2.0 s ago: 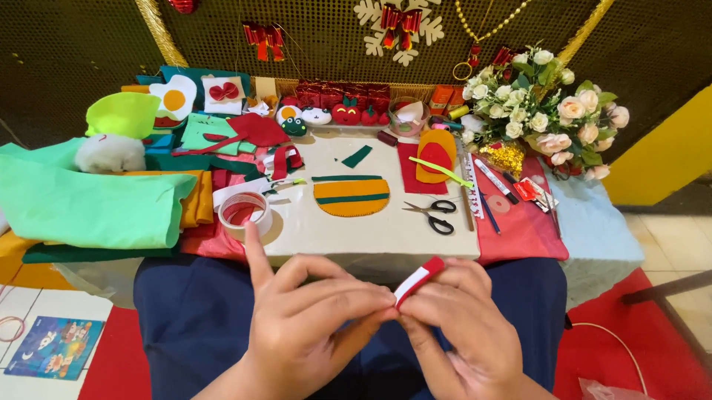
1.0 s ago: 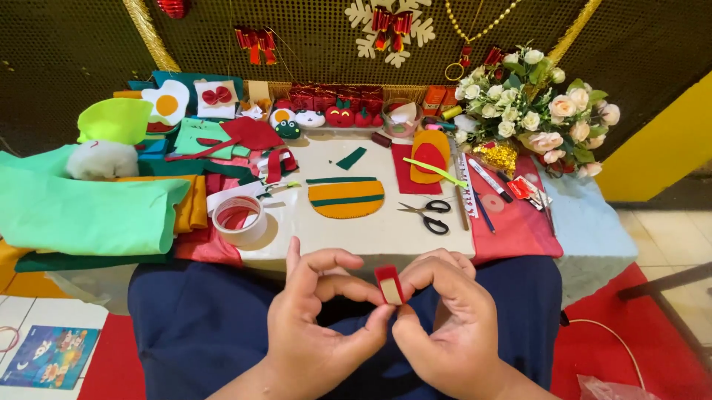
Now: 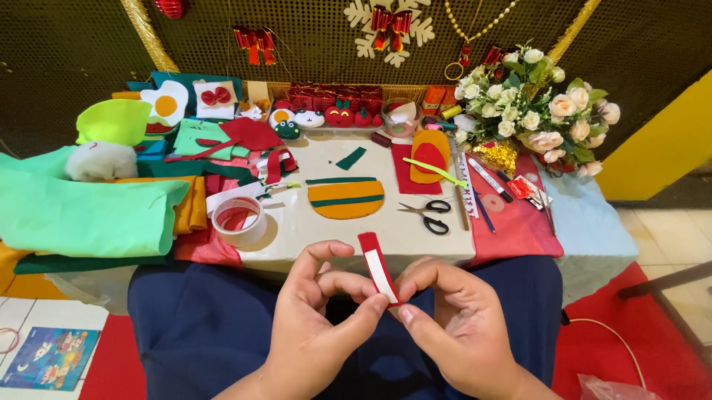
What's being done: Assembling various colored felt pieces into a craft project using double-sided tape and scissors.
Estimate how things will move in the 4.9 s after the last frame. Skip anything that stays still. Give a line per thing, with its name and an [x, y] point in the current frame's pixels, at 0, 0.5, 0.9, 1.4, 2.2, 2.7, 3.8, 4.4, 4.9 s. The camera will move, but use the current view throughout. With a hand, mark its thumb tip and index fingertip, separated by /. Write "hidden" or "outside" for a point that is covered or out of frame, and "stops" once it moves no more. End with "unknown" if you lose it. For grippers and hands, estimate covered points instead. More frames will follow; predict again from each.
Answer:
red felt strip with tape: [379, 273] [391, 262] [393, 270] [392, 273] [374, 289] [378, 277] [457, 242] [442, 233] [434, 228]
white tape backing strip: [379, 274] [390, 261] [391, 267] [390, 271] [373, 270] [377, 273] hidden hidden hidden
left hand: [382, 300]/[353, 256] [382, 289]/[377, 287] [371, 288]/[368, 291] [370, 292]/[366, 290] [353, 286]/[357, 292] [368, 288]/[364, 286] [293, 207]/[290, 208] [238, 99]/[229, 98] [269, 94]/[252, 79]
right hand: [400, 305]/[401, 304] [393, 292]/[392, 292] [385, 298]/[385, 293] [383, 298]/[382, 299] [380, 291]/[381, 303] [380, 286]/[377, 295] [471, 247]/[463, 244] unknown

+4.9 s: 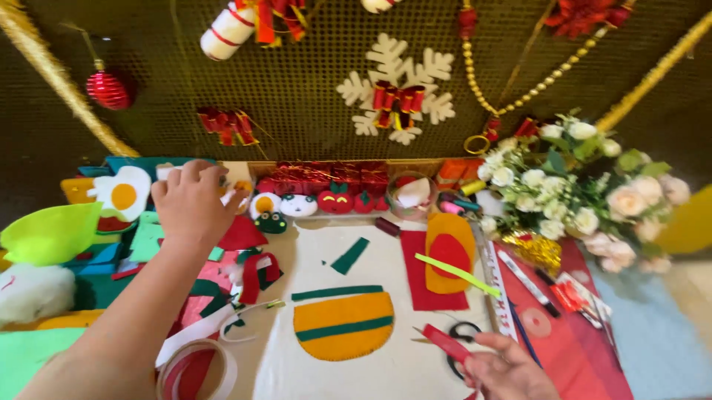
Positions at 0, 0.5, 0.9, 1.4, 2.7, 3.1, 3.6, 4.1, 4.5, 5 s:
red felt strip with tape: [456, 352] [408, 389] outside outside outside outside outside outside outside outside
left hand: [242, 190]/[221, 174] outside outside outside outside outside outside outside unknown
right hand: [473, 362]/[476, 340] outside/[450, 393] outside outside outside outside outside outside outside outside

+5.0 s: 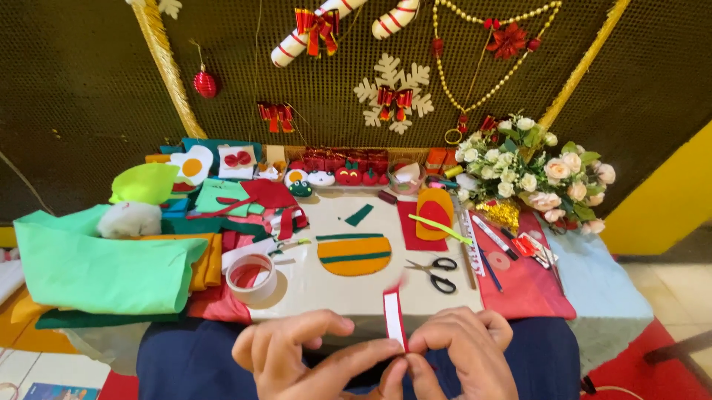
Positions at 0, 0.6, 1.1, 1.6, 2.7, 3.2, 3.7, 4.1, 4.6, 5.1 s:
red felt strip with tape: [394, 316] [414, 323] [410, 328] [404, 329] [443, 298] [426, 289] [405, 278] [384, 268] [385, 286] [387, 301]
white tape backing strip: [393, 319] [408, 327] [404, 333] [398, 331] [283, 189] hidden hidden hidden hidden hidden
left hand: [399, 340]/[396, 335] [382, 348]/[389, 342] [386, 346]/[387, 343] [378, 344]/[377, 345] [271, 188]/[269, 201] [262, 165]/[255, 172] [324, 186]/[322, 168] [384, 244]/[388, 258] [371, 267]/[370, 284] [370, 286]/[376, 294]
right hand: [409, 348]/[413, 351] [413, 343]/[401, 362] [407, 347]/[401, 361] [396, 349]/[399, 360] [456, 310]/[456, 317] unknown

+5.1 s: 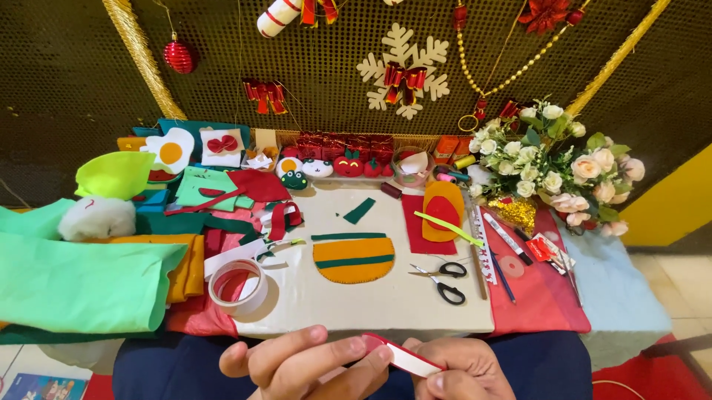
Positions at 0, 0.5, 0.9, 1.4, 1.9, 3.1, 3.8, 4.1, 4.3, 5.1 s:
red felt strip with tape: [398, 353] [395, 347] [403, 348] [389, 332] [379, 329] [407, 338] [378, 351] [388, 316] [384, 313] [368, 356]
left hand: [379, 345]/[387, 353] [379, 331]/[372, 344] [391, 347]/[384, 336] [369, 338]/[373, 311] [401, 341]/[409, 352] [401, 358]/[401, 357] [393, 357]/[388, 376] [381, 322]/[380, 320] [381, 320]/[375, 300] [396, 372]/[384, 353]
right hand: [427, 376]/outside [438, 369]/[414, 364] [432, 369]/[423, 370] [424, 362]/[422, 366] [411, 363]/[412, 365] [405, 360]/[409, 367] [418, 358]/[416, 379] [392, 327]/[390, 333] [410, 313]/[400, 317] [403, 364]/[406, 372]

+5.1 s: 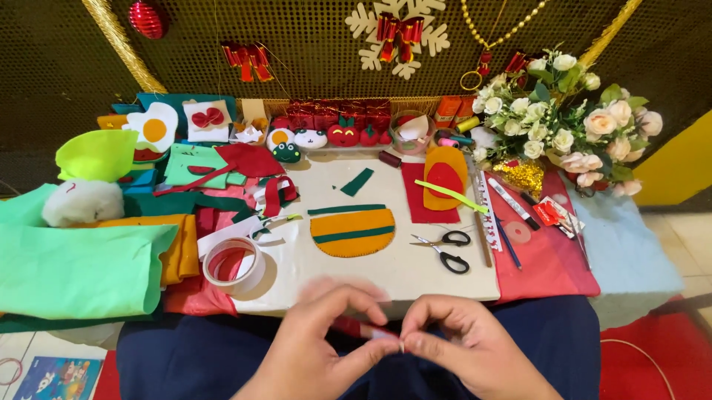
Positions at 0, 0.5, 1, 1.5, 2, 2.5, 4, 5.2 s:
red felt strip with tape: [367, 331] [393, 269] [432, 289] [401, 273] [424, 307] [400, 290] [409, 306] [406, 307]
left hand: [396, 346]/[383, 328] [392, 328]/[389, 326] [388, 331]/[390, 331] [392, 333]/[387, 334] [382, 343]/[375, 357] [387, 323]/[385, 325] [390, 337]/[395, 336] [393, 334]/[392, 340]
right hand: [404, 338]/[407, 344] [403, 332]/[404, 333] [399, 333]/[402, 340] [403, 335]/[401, 338] [391, 354]/[392, 349] [407, 326]/[403, 326] [410, 337]/[406, 342] [404, 343]/[397, 341]

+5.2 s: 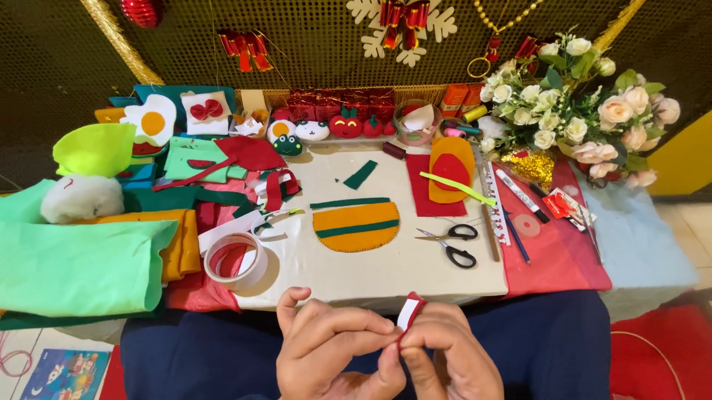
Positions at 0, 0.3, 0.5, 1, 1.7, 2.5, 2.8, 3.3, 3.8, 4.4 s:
red felt strip with tape: [411, 311] [404, 316] [415, 314] [412, 318] [404, 356] [420, 371] [409, 341] [400, 348] stops
left hand: [397, 342]/[395, 347] [393, 338]/[391, 337] [399, 340]/[401, 340] [396, 346]/[395, 344] [411, 360]/[399, 357] [407, 378]/[402, 374] [392, 360]/[383, 357] [407, 369]/[396, 374] stops
right hand: [408, 349]/[401, 346] [418, 339]/[408, 341] [416, 348]/[406, 343] [413, 347]/[405, 351] [435, 347]/[421, 347] [452, 335]/[456, 336] [451, 350]/[460, 322] [418, 348]/[410, 359] [428, 347]/[415, 357] [424, 346]/[420, 360]

